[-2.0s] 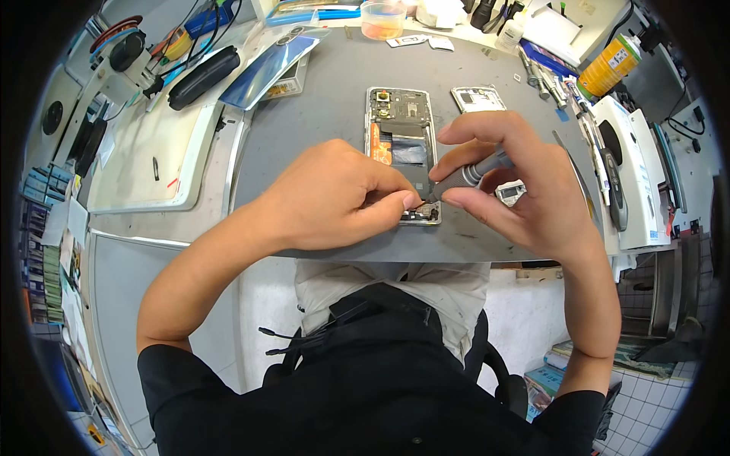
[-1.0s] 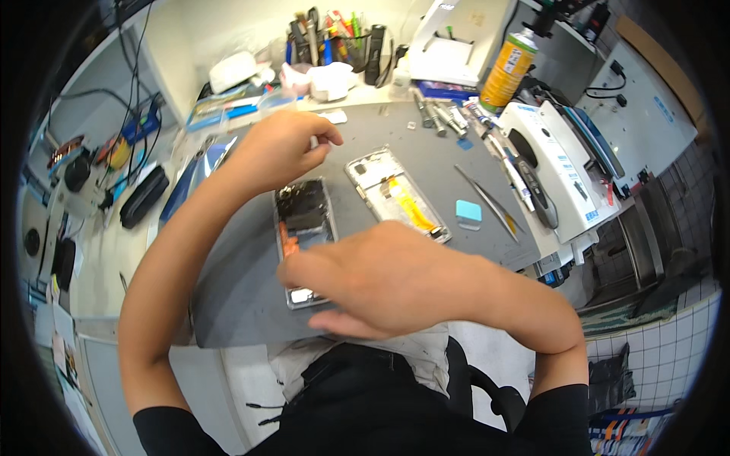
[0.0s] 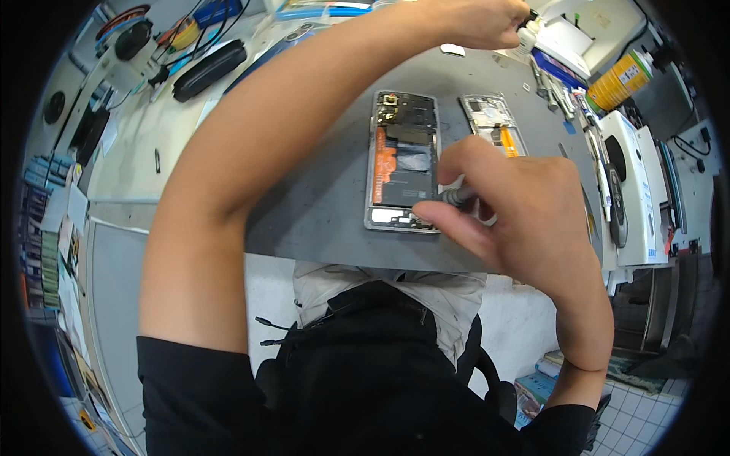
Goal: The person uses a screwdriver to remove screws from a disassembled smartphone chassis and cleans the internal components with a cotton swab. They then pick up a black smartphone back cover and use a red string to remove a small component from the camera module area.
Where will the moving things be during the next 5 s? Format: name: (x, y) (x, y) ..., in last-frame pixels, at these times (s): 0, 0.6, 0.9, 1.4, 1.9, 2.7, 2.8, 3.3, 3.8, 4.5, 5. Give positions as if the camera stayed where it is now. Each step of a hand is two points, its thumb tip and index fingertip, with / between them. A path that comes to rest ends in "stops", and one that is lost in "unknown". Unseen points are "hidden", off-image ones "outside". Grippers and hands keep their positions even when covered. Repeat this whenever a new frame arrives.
gray precision screwdriver: (459, 197) (452, 193) (450, 195) (530, 167) (523, 178) (488, 210) (487, 208) (463, 217) (470, 210) (472, 206) (449, 221)
left hand: (512, 27)/(504, 22) (392, 94)/(391, 85) (407, 156)/(407, 142) (429, 180)/(428, 167) (433, 186)/(430, 172) (411, 222)/(422, 222) (412, 221)/(424, 221) (400, 219)/(411, 219) (399, 198)/(418, 200) (393, 156)/(411, 157) (458, 79)/(464, 76)
right hand: (443, 213)/(448, 181) (435, 207)/(446, 172) (427, 210)/(436, 171) (502, 176)/(533, 115) (492, 193)/(517, 137) (463, 232)/(475, 187) (461, 232)/(473, 187) (462, 239)/(442, 207) (462, 243)/(460, 193) (467, 247)/(473, 186) (444, 241)/(455, 200)

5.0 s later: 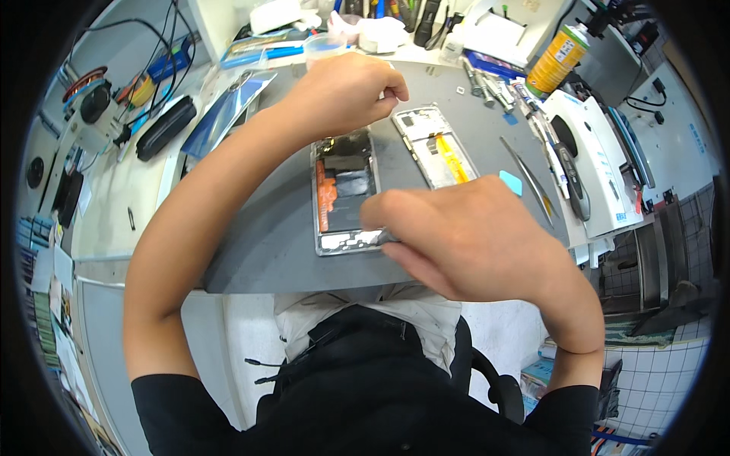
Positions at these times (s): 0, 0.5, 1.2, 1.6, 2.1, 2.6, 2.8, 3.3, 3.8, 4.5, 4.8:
gray precision screwdriver: (388, 237) (415, 239) (448, 241) (454, 181) (390, 157) (379, 153) (379, 166) (348, 199) (344, 206) (325, 221) (322, 227)
left hand: (388, 100)/(395, 95) (436, 96)/(436, 93) (363, 31)/(350, 31) (298, 184)/(299, 175) (328, 208)/(310, 197) (321, 206)/(303, 195) (323, 215)/(305, 200) (305, 229)/(315, 228) (311, 235)/(315, 239) (251, 178)/(285, 193) (307, 102)/(313, 96)
right hand: (389, 256)/(389, 216) (389, 250)/(388, 216) (439, 261)/(437, 225) (427, 203)/(434, 139) (371, 178)/(362, 91) (367, 176)/(352, 102) (370, 187)/(353, 121) (347, 219)/(322, 176) (345, 225)/(319, 189) (330, 253)/(303, 209) (330, 247)/(325, 205)

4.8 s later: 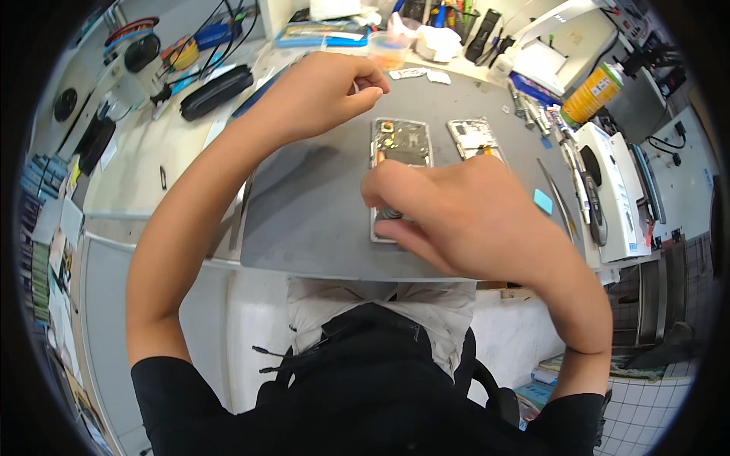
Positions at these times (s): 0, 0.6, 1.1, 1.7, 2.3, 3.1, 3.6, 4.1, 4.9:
gray precision screwdriver: (389, 212) hidden hidden hidden (467, 165) (421, 201) (402, 211) (396, 217) (392, 214)
left hand: (374, 93)/(379, 90) (441, 96)/(439, 93) (448, 85)/(447, 80) (293, 68)/(303, 63) (353, 200)/(354, 191) (362, 224)/(372, 226) (364, 229)/(366, 226) (342, 220)/(357, 217) (337, 224)/(355, 223)
right hand: (390, 233)/(398, 191) (384, 220)/(384, 201) (357, 216)/(366, 198) (360, 197)/(372, 151) (430, 185)/(447, 97) (409, 216)/(397, 167) (403, 226)/(375, 186) (402, 231)/(388, 188) (395, 249)/(395, 187)

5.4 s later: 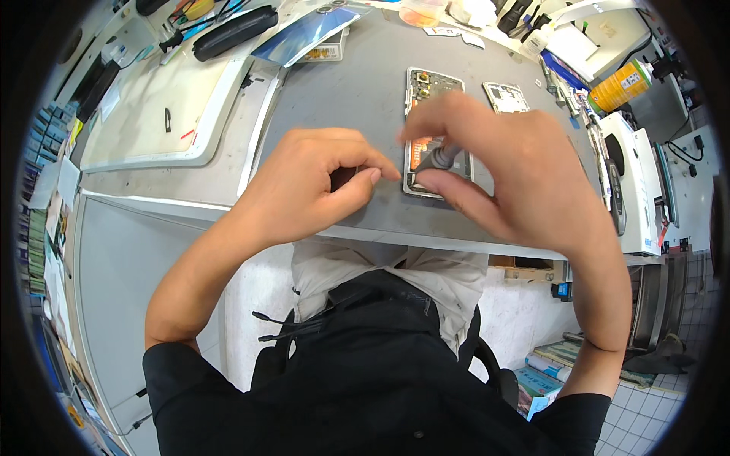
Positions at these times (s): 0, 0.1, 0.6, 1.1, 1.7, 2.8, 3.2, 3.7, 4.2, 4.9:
gray precision screwdriver: (441, 156) (443, 162) hidden hidden (538, 133) (566, 136) stops
phone screen frame with yellow flex cable: (508, 100) (508, 100) (508, 100) (508, 100) (508, 100) (508, 100) (535, 104) (566, 117) (525, 125) (514, 143)
left hand: (369, 176)/(382, 175) (364, 177)/(377, 176) (359, 181)/(375, 177) (343, 178)/(359, 177) (340, 179)/(363, 180) (342, 204)/(373, 193) (345, 206)/(374, 191) (344, 207)/(374, 192) (346, 194)/(355, 188) (338, 185)/(353, 177)
right hand: (432, 174)/(437, 139) (423, 178)/(438, 145) (395, 180)/(422, 143) (449, 148)/(464, 105) (552, 148)/(544, 135) (536, 169)/(555, 133) (512, 187)/(537, 139) (579, 156)/(574, 131) (500, 170)/(520, 135) (595, 176)/(604, 180)

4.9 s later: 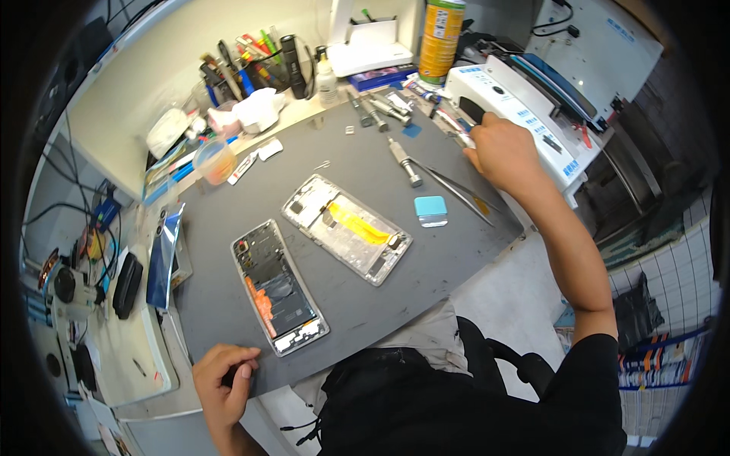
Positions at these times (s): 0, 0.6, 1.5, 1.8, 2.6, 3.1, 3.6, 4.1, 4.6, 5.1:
long white glue tube with blue label: (464, 137) (464, 137) (472, 136) (473, 154) (467, 147) stops
small flattened white tube: (243, 168) (243, 168) (243, 168) (243, 168) (243, 168) (243, 168) (240, 170) (234, 168) (208, 211) (213, 216)
left hand: (247, 365)/(252, 353) (257, 365)/(264, 353) (250, 369)/(254, 355) (250, 369)/(254, 356) (248, 368)/(252, 356) (248, 368)/(254, 354) (247, 364)/(255, 348) (227, 347)/(236, 330) (236, 229)/(227, 208) (228, 231)/(223, 210)
right hand: (469, 154)/(482, 148) (474, 138)/(484, 132) (458, 119)/(468, 126) (460, 142)/(472, 134) (432, 90)/(427, 89) (400, 90)/(383, 83) (260, 162)/(255, 157) (263, 163)/(227, 147) (234, 194)/(195, 152) (250, 191)/(241, 164)

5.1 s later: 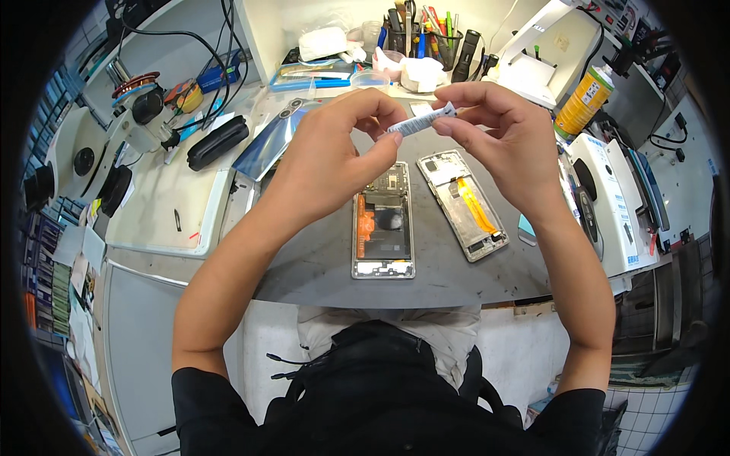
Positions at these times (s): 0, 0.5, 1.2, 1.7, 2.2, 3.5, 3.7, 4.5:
small flattened white tube: (421, 120) (423, 139) (415, 110) (412, 138) (416, 117) (514, 155) (505, 151) (445, 136)
left hand: (396, 142)/(398, 125) (400, 130)/(414, 118) (380, 121)/(380, 114) (379, 147)/(378, 119) (368, 127)/(370, 108) (473, 151)/(492, 136) (477, 161)/(493, 129) (443, 153)/(449, 77)
right hand: (437, 125)/(438, 102) (435, 147)/(431, 137) (403, 123)/(417, 111) (426, 158)/(435, 156) (428, 139)/(438, 138) (512, 156)/(499, 151) (505, 144)/(496, 144) (451, 146)/(439, 126)

